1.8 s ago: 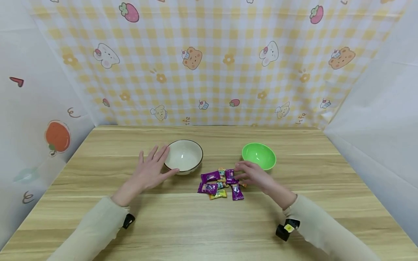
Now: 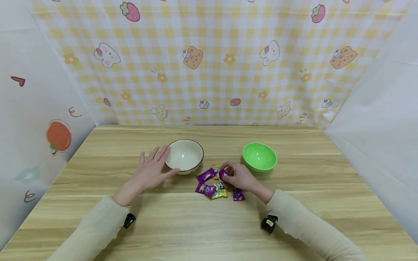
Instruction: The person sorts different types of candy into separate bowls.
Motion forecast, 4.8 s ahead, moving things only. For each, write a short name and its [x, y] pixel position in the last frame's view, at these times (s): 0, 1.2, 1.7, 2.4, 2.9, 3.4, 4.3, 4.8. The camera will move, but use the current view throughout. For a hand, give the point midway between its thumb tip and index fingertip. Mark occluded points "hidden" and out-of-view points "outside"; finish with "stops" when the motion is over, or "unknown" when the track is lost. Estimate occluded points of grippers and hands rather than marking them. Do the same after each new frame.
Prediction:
purple candy packet: [224, 175] [229, 153] [221, 143] [203, 138] [190, 142] [185, 164] stops
right hand: [219, 175] [224, 149] [216, 138] [197, 133] [185, 136] [194, 136] [229, 179] [231, 188]

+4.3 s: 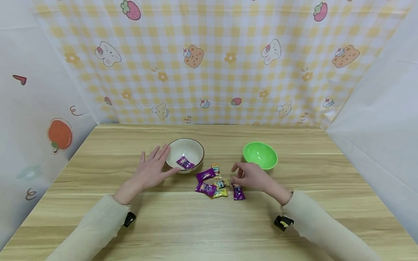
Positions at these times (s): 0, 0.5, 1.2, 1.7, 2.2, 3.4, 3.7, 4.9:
purple candy packet: [238, 192] [236, 186] [236, 184] [237, 180] [232, 171] [207, 149] [200, 145] [183, 157]
right hand: [229, 178] [232, 188] [232, 187] [232, 181] [228, 170] [202, 148] [195, 145] [199, 147]

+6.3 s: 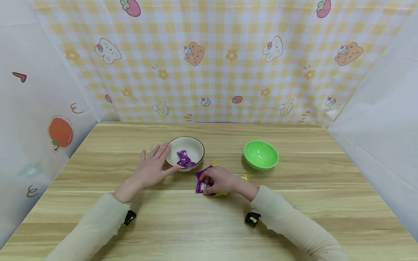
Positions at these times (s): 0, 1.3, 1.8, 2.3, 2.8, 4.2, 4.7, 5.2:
purple candy packet: [204, 188] [214, 176] [216, 164] [213, 151] [206, 143] [191, 156] stops
right hand: [199, 189] [206, 176] [210, 163] [208, 151] [199, 142] [199, 137] [206, 159] [202, 173]

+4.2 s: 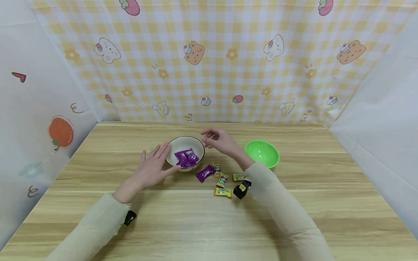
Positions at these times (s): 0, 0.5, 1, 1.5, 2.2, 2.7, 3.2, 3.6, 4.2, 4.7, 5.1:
purple candy packet: [205, 173] [205, 173] [205, 172] [204, 175] [206, 174] [209, 168] [213, 158] [209, 149] [196, 144] [188, 153] [188, 153]
right hand: [199, 137] [206, 159] [202, 173] [200, 177] [201, 177] [205, 171] [209, 159] [204, 149] [192, 144] [189, 143] [196, 143]

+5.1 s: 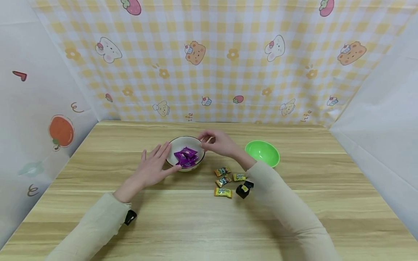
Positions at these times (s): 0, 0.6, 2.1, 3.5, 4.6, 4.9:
yellow candy packet: [223, 192] [223, 192] [223, 192] [225, 192] [236, 171] [240, 159]
right hand: [197, 143] [226, 151] [265, 155] stops

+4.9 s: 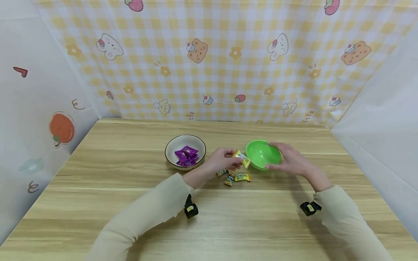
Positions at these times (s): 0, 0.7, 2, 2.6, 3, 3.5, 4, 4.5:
yellow candy packet: [242, 159] [255, 149] [258, 159] stops
yellow candy packet: [230, 180] [230, 180] [230, 180] [230, 180] [231, 179] [232, 179] [235, 178] [242, 164]
left hand: [240, 160] [254, 150] [241, 171] [226, 182] [231, 182] [229, 181] [231, 180] [237, 164]

